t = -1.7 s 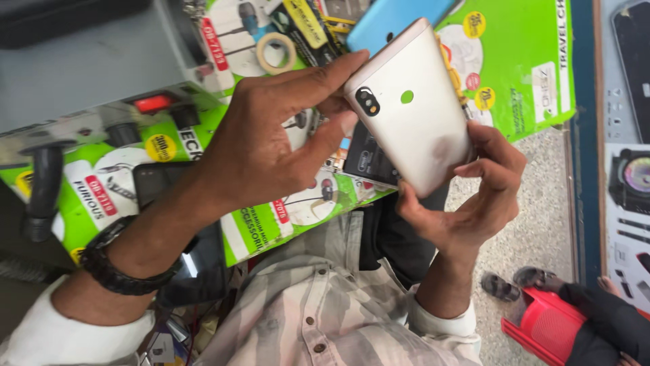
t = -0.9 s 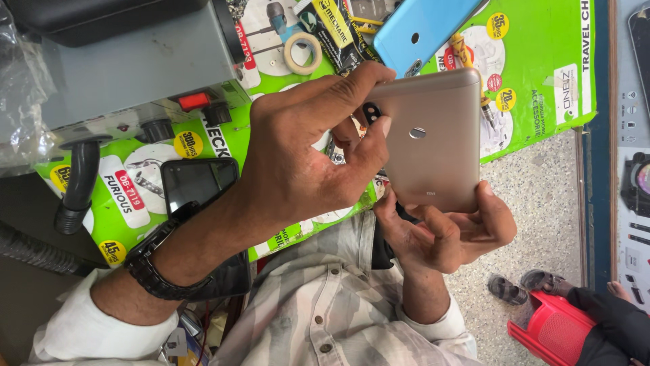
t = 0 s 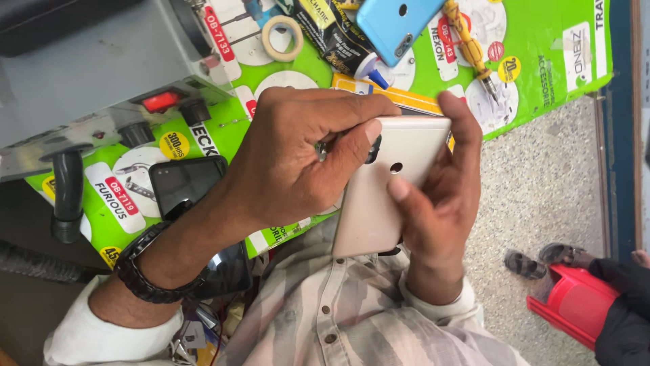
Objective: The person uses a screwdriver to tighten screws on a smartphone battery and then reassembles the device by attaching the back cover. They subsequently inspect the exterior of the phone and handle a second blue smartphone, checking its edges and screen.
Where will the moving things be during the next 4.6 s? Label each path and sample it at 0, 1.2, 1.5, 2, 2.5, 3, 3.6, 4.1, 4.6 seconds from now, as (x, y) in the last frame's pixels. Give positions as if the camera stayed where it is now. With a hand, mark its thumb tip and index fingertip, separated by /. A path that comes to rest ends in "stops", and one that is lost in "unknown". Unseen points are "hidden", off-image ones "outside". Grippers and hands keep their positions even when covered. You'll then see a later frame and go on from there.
rose-gold phone back cover: (386, 185) (388, 196) (388, 198) (387, 194) (388, 201) (394, 229) (377, 190) stops
left hand: (371, 132)/(393, 106) (385, 150)/(405, 135) (382, 142)/(401, 128) (384, 147)/(407, 131) (382, 147)/(408, 131) (377, 136)/(407, 138) (391, 156)/(407, 144) (393, 154)/(406, 154) (393, 152)/(404, 157)
right hand: (390, 185)/(447, 113) (424, 162)/(413, 144) (408, 180)/(412, 148) (393, 174)/(410, 148) (411, 157)/(409, 151) (457, 183)/(422, 157) (409, 178)/(423, 146) (403, 174)/(420, 145) (407, 167)/(420, 142)

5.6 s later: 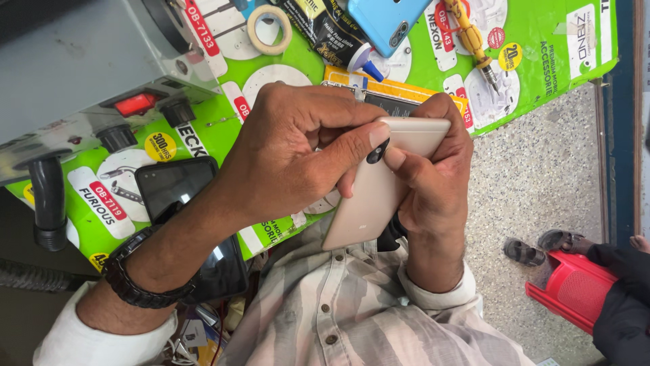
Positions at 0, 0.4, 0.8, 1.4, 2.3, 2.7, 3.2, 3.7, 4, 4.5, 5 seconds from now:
rose-gold phone back cover: (380, 185) (379, 185) (379, 187) (391, 131) (395, 129) (394, 127) (397, 129) (394, 137) (548, 138) (402, 131) (388, 140)
left hand: (380, 133)/(394, 135) (380, 138)/(393, 139) (378, 138)/(391, 140) (358, 97)/(360, 87) (344, 98)/(367, 103) (348, 118)/(357, 99) (353, 109)/(353, 100) (346, 93)/(348, 82) (364, 81)/(356, 74) (321, 186)/(358, 78) (323, 169)/(357, 69)
right hand: (397, 153)/(418, 137) (399, 156)/(422, 138) (408, 146)/(423, 126) (339, 182)/(455, 104) (347, 195)/(436, 97) (343, 190)/(441, 101) (344, 187)/(447, 103) (357, 215)/(423, 100) (587, 235)/(522, 122) (423, 186)/(416, 132) (420, 188)/(392, 150)

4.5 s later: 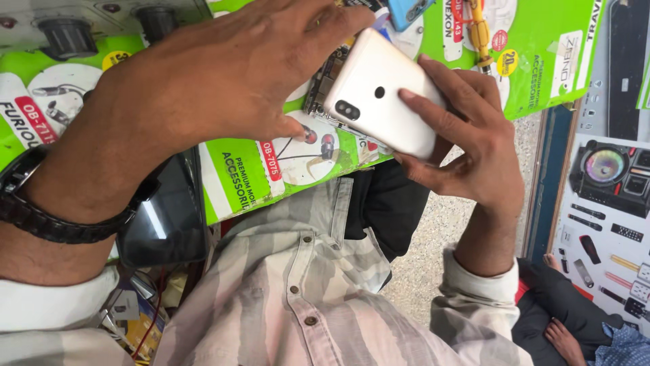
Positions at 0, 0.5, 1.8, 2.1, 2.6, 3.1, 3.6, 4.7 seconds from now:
rose-gold phone back cover: (394, 97) (379, 105) (434, 93) (439, 88) (421, 81) (417, 34) (412, 66) (438, 78)
white-front Mi smartphone body: (327, 86) hidden (450, 70) (460, 68) hidden hidden hidden (451, 76)
left hand: (308, 138)/(378, 9) (308, 124)/(369, 10) (398, 74)/(411, 28) (421, 39)/(414, 30) (418, 27)/(416, 18) outside (388, 15)/outside (431, 50)/(432, 41)
right hand: (404, 158)/(410, 97) (400, 160)/(384, 113) (461, 137)/(496, 91) (453, 138)/(489, 106) (477, 106)/(472, 91) (414, 141)/(495, 58) (419, 100)/(439, 81) (420, 85)/(460, 56)

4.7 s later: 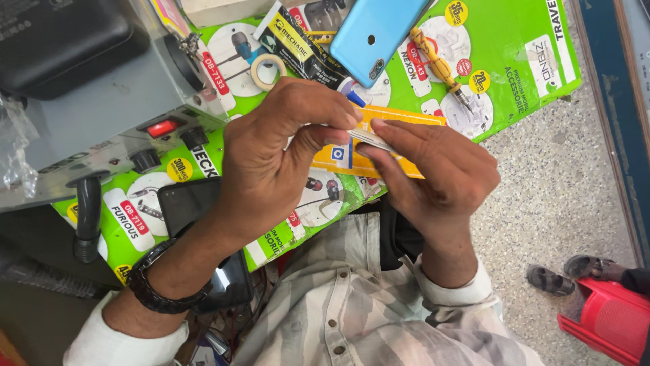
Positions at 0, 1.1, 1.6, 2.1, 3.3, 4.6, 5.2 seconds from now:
rose-gold phone back cover: (366, 140) (379, 150) (362, 141) hidden hidden hidden hidden
white-front Mi smartphone body: (364, 140) (377, 151) (353, 152) (341, 146) (332, 133) (316, 154) (313, 154)
left hand: (346, 127)/(340, 125) (350, 128)/(346, 131) (339, 119)/(346, 104) (340, 118)/(334, 72) (346, 121)/(316, 74) (364, 133)/(322, 107) (359, 120)/(322, 106)
right hand: (367, 143)/(380, 121) (410, 142)/(357, 130) (383, 139)/(346, 158) (381, 128)/(330, 146) (382, 126)/(330, 125) (350, 178)/(344, 176) (349, 198)/(342, 179)

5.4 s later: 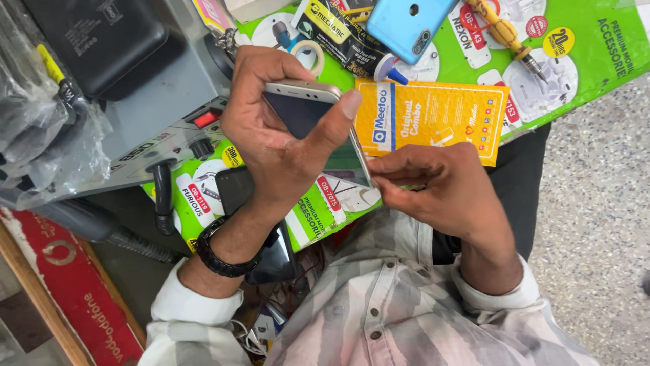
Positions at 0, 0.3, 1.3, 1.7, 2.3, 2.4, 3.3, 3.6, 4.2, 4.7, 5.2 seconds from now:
white-front Mi smartphone body: (323, 137) (345, 146) (355, 149) (350, 146) (339, 150) (340, 151) (348, 167) (350, 178) (334, 162) (332, 157) (331, 157)
blue phone back cover: (418, 6) (418, 6) (418, 6) (418, 6) (418, 6) (418, 6) (418, 6) (418, 6) (418, 6) (429, 15) (488, 60)
left hand: (347, 100)/(306, 85) (344, 94)/(314, 84) (385, 114)/(339, 104) (376, 105)/(338, 100) (385, 105)/(336, 96) (387, 105)/(344, 99) (386, 143)/(363, 111) (387, 165)/(373, 124) (371, 136)/(346, 99) (370, 127)/(342, 95) (371, 129)/(347, 96)
right hand: (380, 188)/(373, 165) (409, 168)/(380, 124) (401, 151)/(374, 108) (399, 149)/(369, 118) (383, 147)/(377, 143) (385, 149)/(380, 144) (398, 131)/(391, 114) (404, 133)/(395, 128) (424, 39)/outside (453, 26)/(443, 18) (457, 117)/(467, 125)

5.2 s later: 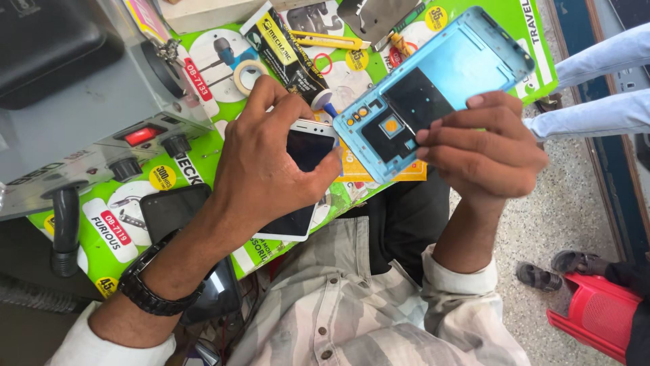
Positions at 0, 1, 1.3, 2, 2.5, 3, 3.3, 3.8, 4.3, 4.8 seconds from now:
white-front Mi smartphone body: (295, 179) (307, 177) (310, 176) (308, 177) (299, 166) (304, 173) (309, 174) (315, 169) (327, 146) (342, 159)
blue phone back cover: (435, 94) (469, 122) (477, 120) (484, 118) (411, 73) (375, 58) stops
left hand: (333, 151)/(309, 119) (338, 145)/(310, 123) (340, 145)/(312, 122) (338, 144)/(311, 124) (326, 120)/(290, 113) (328, 124)/(300, 123) (336, 134)/(309, 124) (352, 149)/(313, 116) (355, 163)/(321, 80) (356, 173)/(354, 100)
right hand: (412, 141)/(420, 147) (469, 134)/(487, 148) (464, 138)/(487, 147) (475, 157)/(487, 143) (426, 98)/(426, 95) (359, 181)/(319, 144) (356, 178)/(326, 144) (360, 176)/(340, 138) (394, 167)/(353, 143) (391, 152)/(384, 144)

